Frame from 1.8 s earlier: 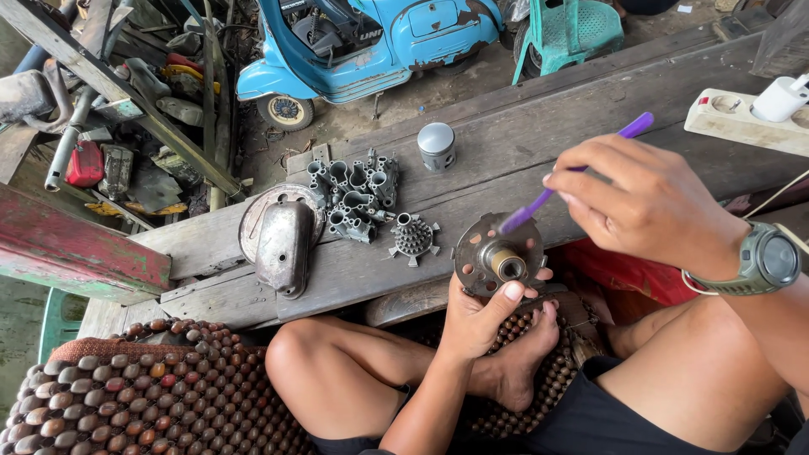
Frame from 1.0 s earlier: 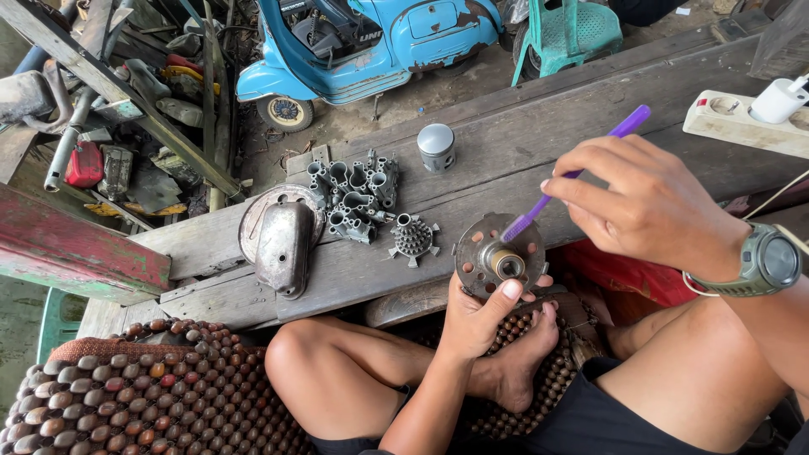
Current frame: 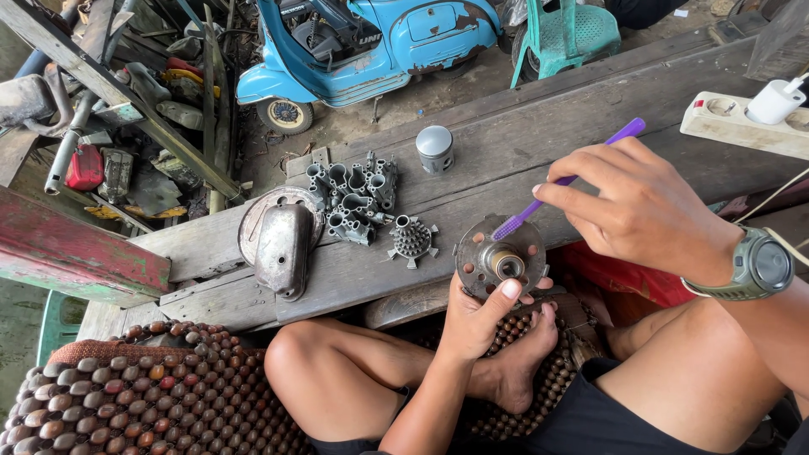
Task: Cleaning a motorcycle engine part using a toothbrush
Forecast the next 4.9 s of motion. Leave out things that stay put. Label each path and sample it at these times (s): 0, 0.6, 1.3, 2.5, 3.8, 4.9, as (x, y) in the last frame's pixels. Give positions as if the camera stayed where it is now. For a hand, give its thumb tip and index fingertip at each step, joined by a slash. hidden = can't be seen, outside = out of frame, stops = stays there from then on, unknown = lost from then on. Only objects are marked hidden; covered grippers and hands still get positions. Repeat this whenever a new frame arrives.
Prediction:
left hand: (516, 285)/(509, 239) (517, 288)/(492, 236) stops

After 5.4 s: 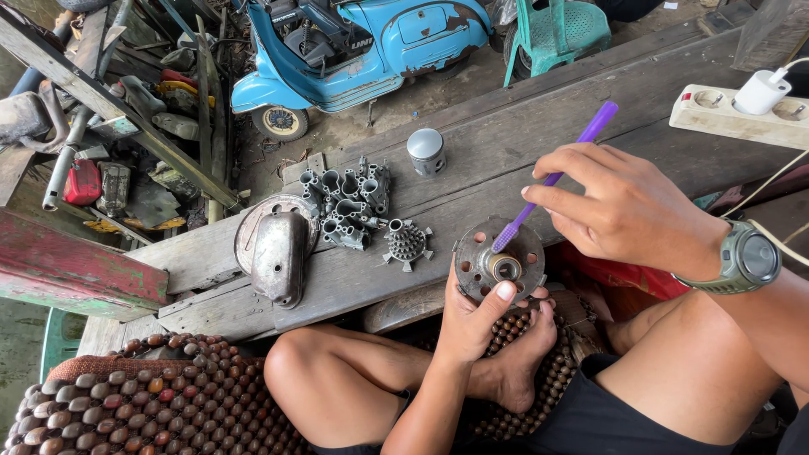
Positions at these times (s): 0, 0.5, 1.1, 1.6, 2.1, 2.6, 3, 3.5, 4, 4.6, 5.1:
perforated metal clutch plate with brass hub: (499, 260) (500, 262) (500, 262) (500, 261) (496, 262) (494, 261) (486, 258) stops
purple toothbrush: (555, 176) (562, 164) (555, 173) (556, 175) (563, 161) (562, 164) (564, 163) (550, 182) (546, 206) (547, 207) (559, 183)
left hand: (510, 290)/(488, 238) (510, 291)/(488, 238) (511, 291)/(489, 238) (512, 292)/(488, 238) (507, 289)/(478, 239) (511, 287)/(483, 232) (507, 285)/(481, 231) (502, 278)/(480, 227) (505, 278)/(505, 254) (511, 278)/(515, 246) (507, 280)/(513, 253)
right hand: (557, 205)/(537, 189) (560, 195)/(540, 180) (556, 203)/(536, 190) (558, 203)/(538, 190) (557, 189)/(547, 180) (560, 189)/(546, 181) (563, 184)/(549, 174) (553, 204)/(538, 193) (552, 214)/(540, 201) (552, 217)/(539, 205) (559, 200)/(544, 188)

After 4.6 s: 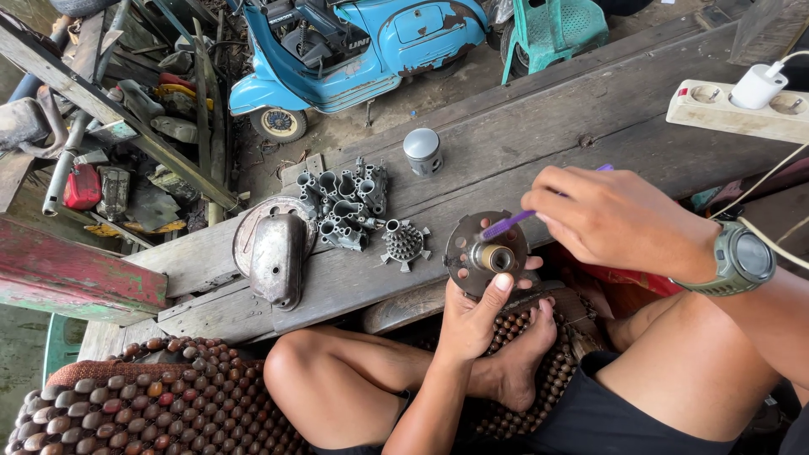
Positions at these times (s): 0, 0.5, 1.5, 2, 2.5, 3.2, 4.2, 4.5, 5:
purple toothbrush: (544, 206) (556, 181) (549, 178) (536, 192) (538, 190) (530, 186) (532, 203) (562, 171) (539, 193)
left hand: (508, 278)/(512, 245) (505, 280)/(511, 252) (464, 274)/(476, 216) (417, 257)/(479, 214) (439, 249)/(481, 207) (429, 252)/(480, 210) (435, 251)/(487, 211) (433, 253)/(485, 209) (432, 252)/(481, 207)
right hand: (549, 215)/(535, 203) (556, 198)/(541, 187) (549, 202)/(533, 193) (541, 208)/(523, 199) (542, 200)/(527, 193) (543, 190)/(527, 182) (525, 218)/(513, 216) (545, 190)/(541, 193) (529, 208)/(521, 209)

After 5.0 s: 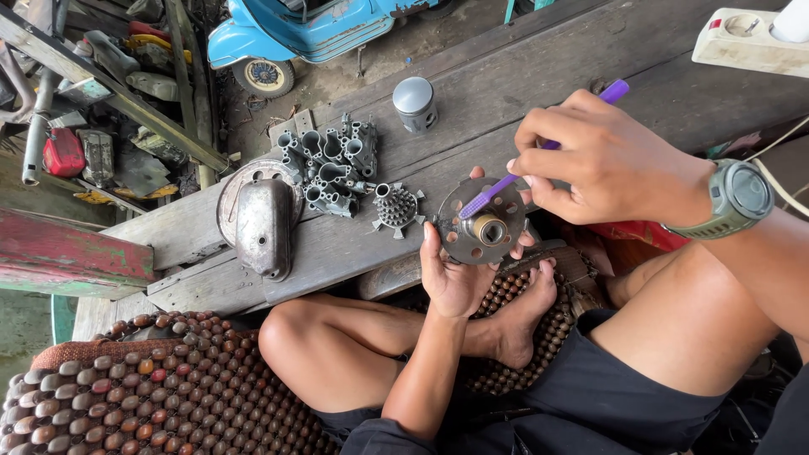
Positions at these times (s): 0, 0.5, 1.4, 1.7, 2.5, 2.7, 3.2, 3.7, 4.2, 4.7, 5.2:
purple toothbrush: (544, 149) (563, 125) (572, 110) (536, 141) (521, 138) (514, 159) (515, 150) stops
left hand: (427, 220)/(479, 169) (425, 221)/(476, 170) (418, 224)/(460, 166) (425, 226)/(461, 168) (458, 241)/(473, 170) (460, 246)/(471, 169) (456, 254)/(466, 171) stops
right hand: (532, 167)/(523, 169) (545, 145)/(539, 152) (553, 131)/(551, 132) (523, 155)/(520, 161) (523, 156)/(507, 152) (522, 168)/(503, 161) (525, 166)/(503, 157) (531, 157)/(511, 149) (528, 167)/(506, 157) stops

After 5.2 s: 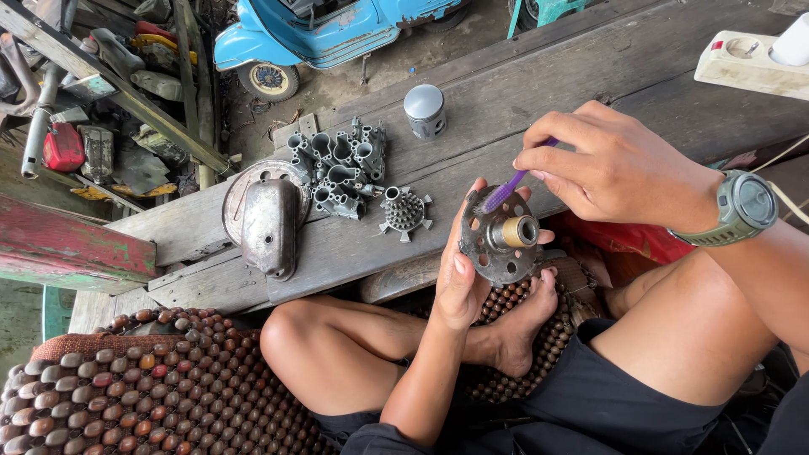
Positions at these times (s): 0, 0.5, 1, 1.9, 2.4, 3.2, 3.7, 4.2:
left hand: (467, 258)/(483, 178) (467, 256)/(484, 178) (468, 258)/(485, 178) (472, 255)/(498, 180) stops

